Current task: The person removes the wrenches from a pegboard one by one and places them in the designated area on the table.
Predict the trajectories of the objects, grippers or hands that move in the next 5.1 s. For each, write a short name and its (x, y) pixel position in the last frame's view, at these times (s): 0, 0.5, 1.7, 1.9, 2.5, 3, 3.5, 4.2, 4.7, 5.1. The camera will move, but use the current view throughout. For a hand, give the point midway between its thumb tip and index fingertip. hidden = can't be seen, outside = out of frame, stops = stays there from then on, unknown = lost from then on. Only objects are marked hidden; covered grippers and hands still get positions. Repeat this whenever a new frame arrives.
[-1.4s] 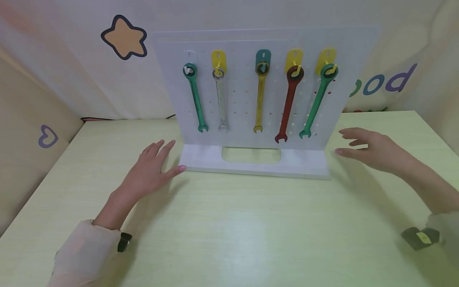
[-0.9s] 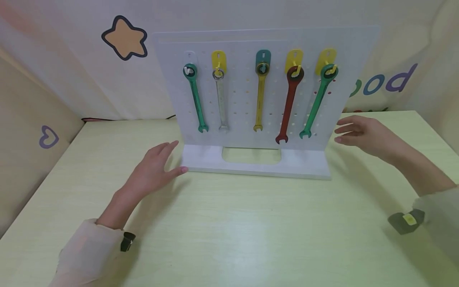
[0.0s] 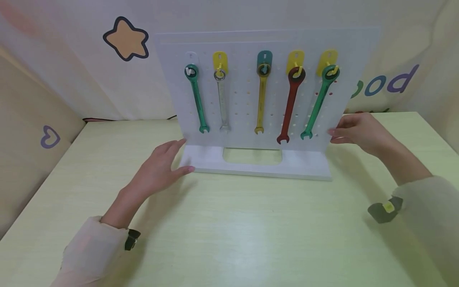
teal green wrench: (198, 100) (198, 100) (198, 100) (198, 100) (198, 100) (198, 106) (198, 111) (193, 115) (194, 112) (196, 117)

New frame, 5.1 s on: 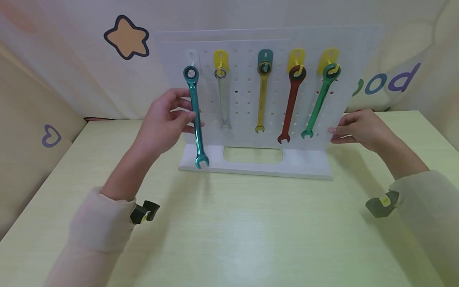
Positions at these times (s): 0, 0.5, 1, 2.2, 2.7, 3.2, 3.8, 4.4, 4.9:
teal green wrench: (196, 116) (216, 143) (235, 162) (254, 191) (257, 209) (258, 216) stops
left hand: (200, 107) (217, 132) (233, 148) (252, 173) (256, 189) (255, 196) (255, 197) (251, 185) (247, 176)

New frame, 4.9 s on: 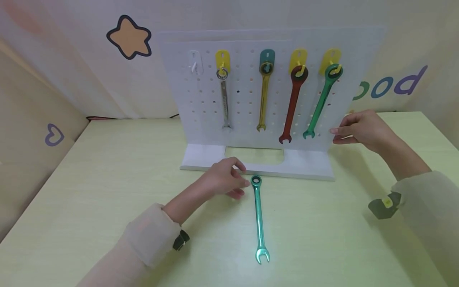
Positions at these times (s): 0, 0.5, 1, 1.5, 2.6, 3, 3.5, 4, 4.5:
silver wrench: (225, 100) (225, 100) (225, 100) (225, 100) (226, 105) (226, 109) (227, 113) (226, 115) (226, 111)
left hand: (248, 176) (239, 157) (227, 134) (225, 118) (230, 103) (230, 107) (229, 108) (229, 107) (227, 104)

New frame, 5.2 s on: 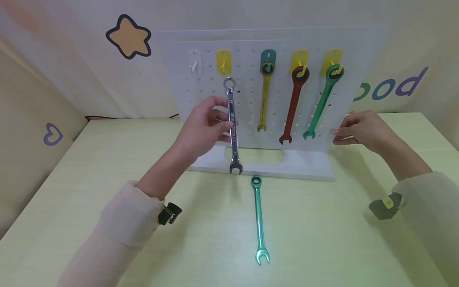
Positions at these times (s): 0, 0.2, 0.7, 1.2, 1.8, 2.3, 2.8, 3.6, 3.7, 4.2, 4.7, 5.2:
silver wrench: (232, 125) (236, 137) (238, 159) (236, 175) (234, 182) (234, 188) (234, 195) (234, 211) (234, 212) (233, 215) stops
left hand: (235, 118) (238, 128) (239, 148) (237, 162) (236, 168) (236, 174) (236, 180) (236, 193) (236, 194) (235, 196) (236, 197) (233, 193)

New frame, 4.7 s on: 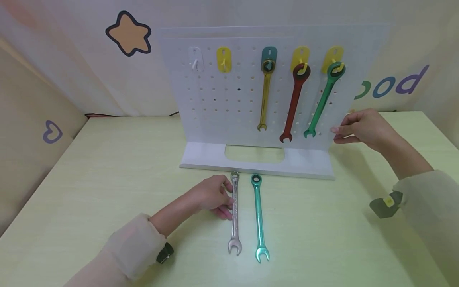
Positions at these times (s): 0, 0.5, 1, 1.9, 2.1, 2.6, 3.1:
left hand: (237, 194) (234, 190) (234, 184) (236, 167) (237, 163) (238, 153) (246, 142)

